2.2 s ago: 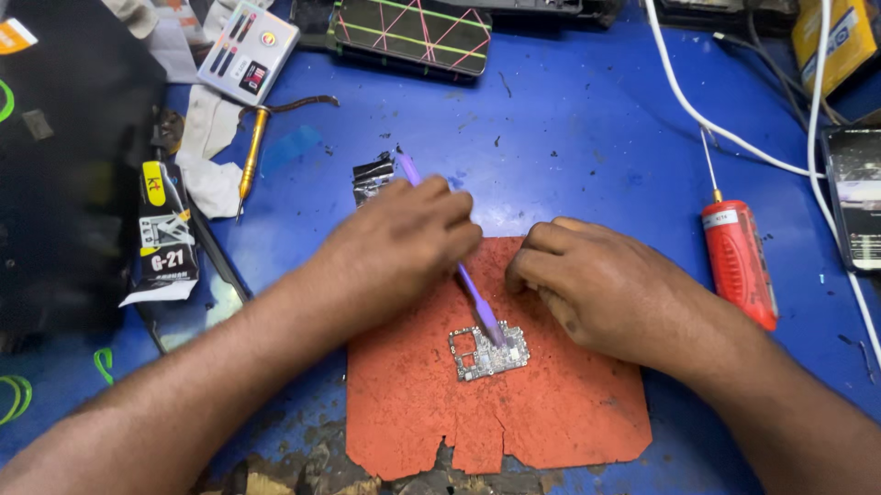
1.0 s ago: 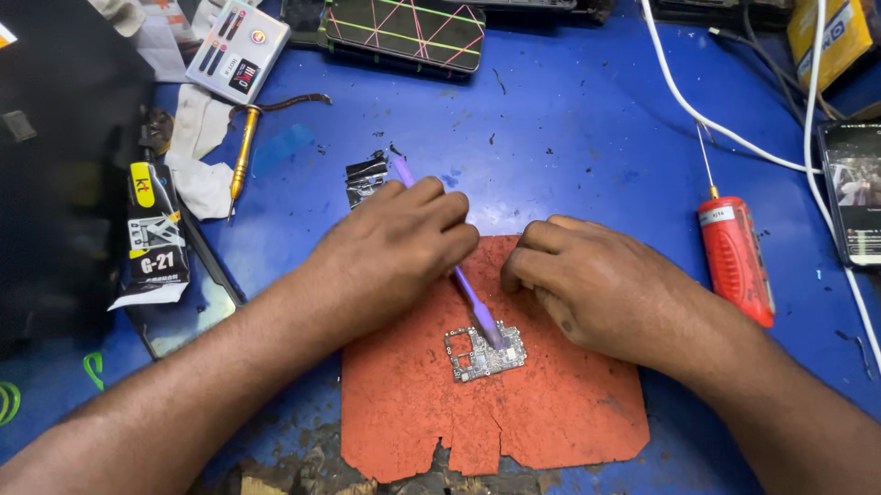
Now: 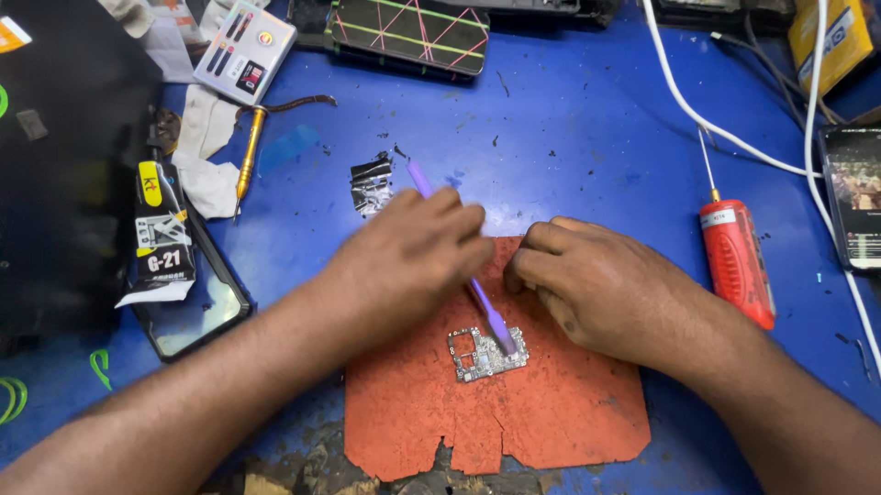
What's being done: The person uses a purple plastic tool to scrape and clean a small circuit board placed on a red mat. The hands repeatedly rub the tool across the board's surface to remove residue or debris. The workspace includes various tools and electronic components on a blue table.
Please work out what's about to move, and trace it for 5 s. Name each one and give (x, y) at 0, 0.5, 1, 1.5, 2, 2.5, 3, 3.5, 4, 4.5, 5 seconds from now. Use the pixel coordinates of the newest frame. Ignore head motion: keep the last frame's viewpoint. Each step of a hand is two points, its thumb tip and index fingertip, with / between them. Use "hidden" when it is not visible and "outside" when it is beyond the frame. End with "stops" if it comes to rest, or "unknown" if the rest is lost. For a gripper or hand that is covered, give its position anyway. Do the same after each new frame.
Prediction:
purple plastic brush: (461, 258) (463, 265) (474, 286) (473, 270) (463, 260) (466, 276) (463, 270) (469, 270) (468, 273) stops
red electric tool with thin metal tip: (736, 263) (736, 263) (736, 263) (736, 263) (736, 263) (753, 239) (767, 243) (783, 248) stops
metal tweezers: hidden hidden hidden (688, 340) (688, 340) (703, 283) (746, 308) (746, 308) hidden hidden hidden
left hand: (469, 277)/(474, 266) (468, 282)/(473, 269) (464, 296)/(477, 271) (472, 279)/(484, 267) (478, 277)/(480, 270) (465, 270)/(470, 268) (459, 271)/(459, 266) (471, 276)/(465, 274) stops
right hand: (543, 296)/(517, 282) (542, 295)/(521, 287) (548, 295)/(527, 279) (575, 219)/(568, 202) (634, 257)/(625, 205) (695, 286)/(691, 246) (611, 261)/(605, 231) (634, 248)/(608, 221) (622, 251)/(603, 223) (629, 242)/(601, 225) (625, 219)/(622, 200)

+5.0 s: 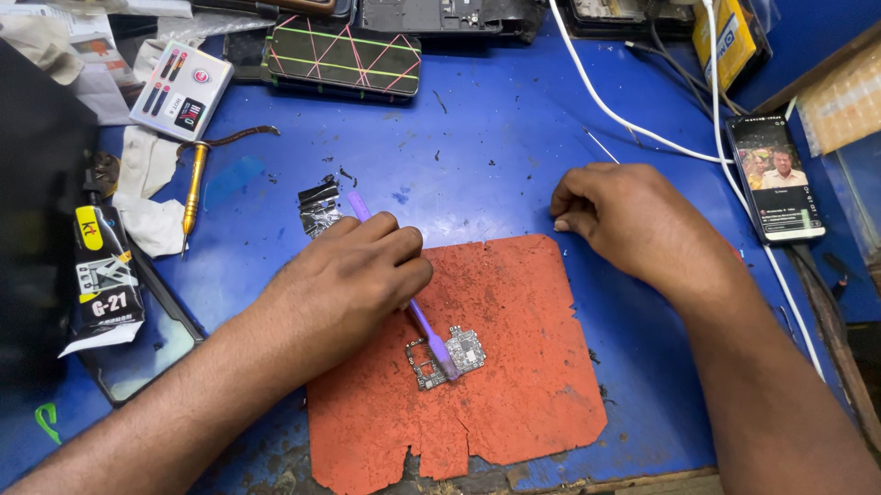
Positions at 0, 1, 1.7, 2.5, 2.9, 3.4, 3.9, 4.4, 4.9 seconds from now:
purple plastic brush: (402, 286) (400, 282) (392, 267) (416, 298) (402, 281) (397, 273) (391, 268) (408, 282) (391, 265)
left hand: (409, 294)/(401, 290) (406, 292)/(408, 287) (393, 284)/(397, 279) (410, 302)/(411, 292) (406, 294)/(410, 286) (394, 282)/(391, 280) (402, 282)/(408, 275) (407, 292)/(407, 287) (398, 276)/(402, 269)
right hand: (557, 218)/(554, 201) (524, 260)/(521, 241) (539, 273)/(526, 267) (530, 287)/(512, 278) (525, 292)/(507, 278) (508, 288)/(497, 283) (521, 285)/(504, 289) (521, 294)/(507, 286) (522, 289)/(508, 274)

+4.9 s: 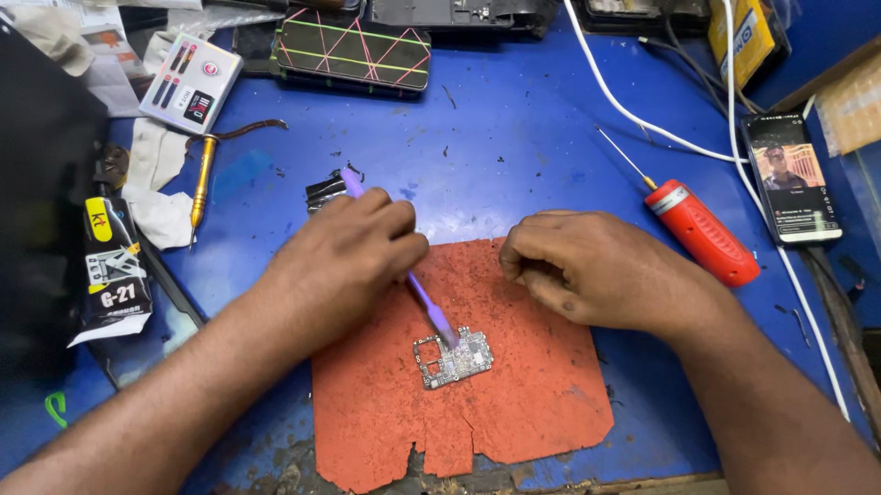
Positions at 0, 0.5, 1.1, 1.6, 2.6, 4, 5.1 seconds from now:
purple plastic brush: (399, 258) (424, 280) (402, 255) (423, 275) (374, 211) (411, 266) (413, 266)
small circuit board: (453, 357) (453, 357) (461, 369) (469, 378) (446, 349) stops
left hand: (406, 270)/(410, 263) (423, 286)/(427, 277) (406, 266)/(407, 258) (424, 284)/(428, 280) (369, 216)/(366, 204) (412, 274)/(417, 270) (421, 280)/(420, 278)
right hand: (531, 285)/(517, 270) (533, 280)/(522, 263) (526, 281)/(517, 261) (528, 281)/(519, 265) (469, 381)/(447, 325) (503, 296)/(498, 279) (507, 300)/(498, 284)

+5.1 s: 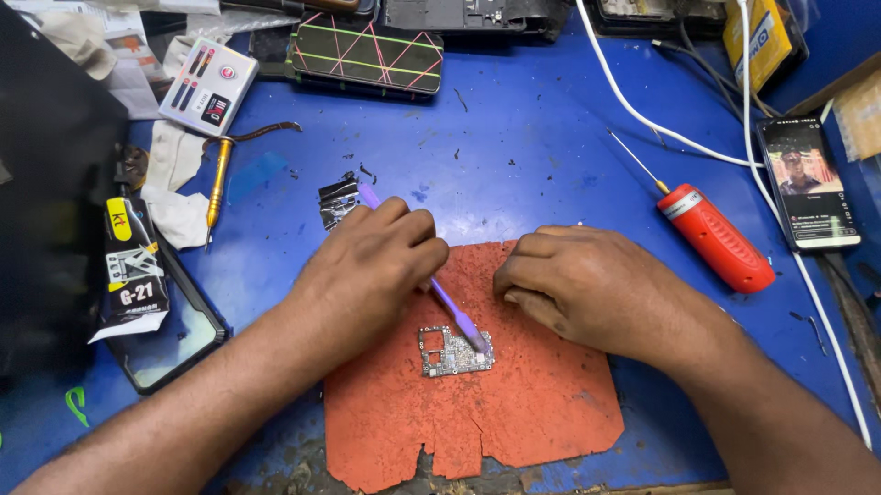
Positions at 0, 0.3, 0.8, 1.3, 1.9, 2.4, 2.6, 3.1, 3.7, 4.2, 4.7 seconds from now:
purple plastic brush: (423, 269) (426, 270) (429, 277) (429, 279) (421, 269) (417, 266) (434, 288) (417, 264) (426, 274) (423, 273) (430, 283)

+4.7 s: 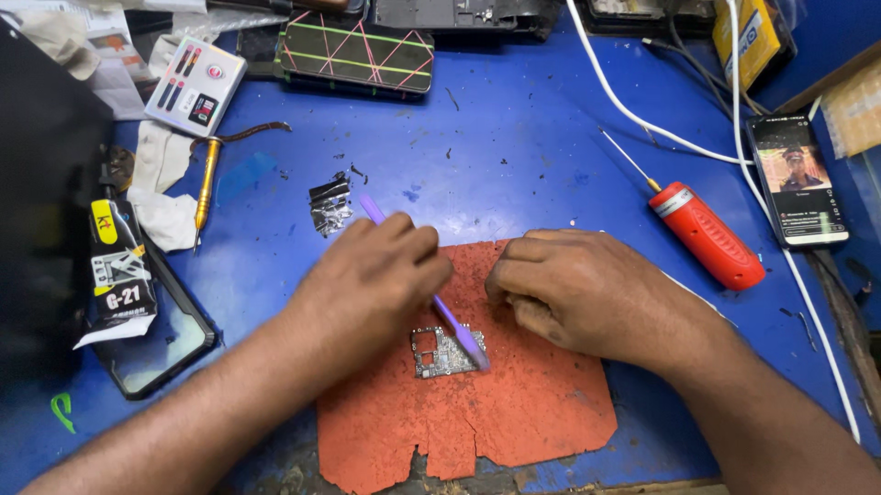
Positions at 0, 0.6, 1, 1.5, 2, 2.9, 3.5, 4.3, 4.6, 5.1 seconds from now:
purple plastic brush: (424, 283) (426, 280) (422, 276) (414, 274) (424, 294) (419, 296) (416, 293) (423, 299) (425, 303) (413, 283)
left hand: (418, 290)/(425, 282) (426, 295)/(428, 286) (418, 284)/(429, 278) (418, 282)/(427, 273) (418, 294)/(421, 293) (417, 295)/(422, 295) (415, 293)/(419, 294) (417, 301)/(419, 299) (420, 303)/(424, 300) (417, 297)/(419, 292)

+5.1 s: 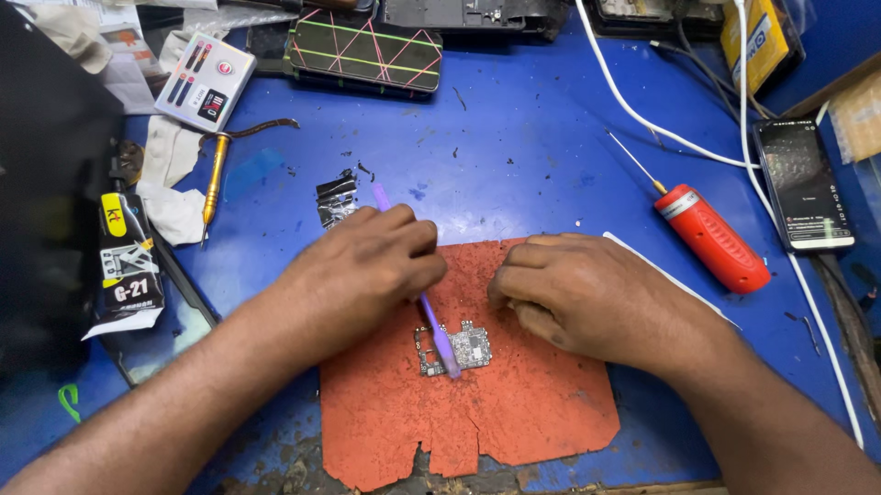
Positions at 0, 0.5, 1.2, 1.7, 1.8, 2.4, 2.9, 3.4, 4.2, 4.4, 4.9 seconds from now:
purple plastic brush: (417, 282) (425, 290) (419, 281) (434, 301) (420, 280) (419, 277) (428, 287) (433, 286) (415, 264) (436, 287) (418, 261)
left hand: (421, 296)/(423, 291) (420, 297)/(422, 294) (422, 300)/(426, 293) (430, 304)/(435, 298) (423, 297)/(427, 289) (425, 293)/(427, 287) (425, 294)/(422, 292) (422, 288)/(426, 281) (421, 280)/(423, 275) (426, 290)/(427, 280) (421, 280)/(430, 269)

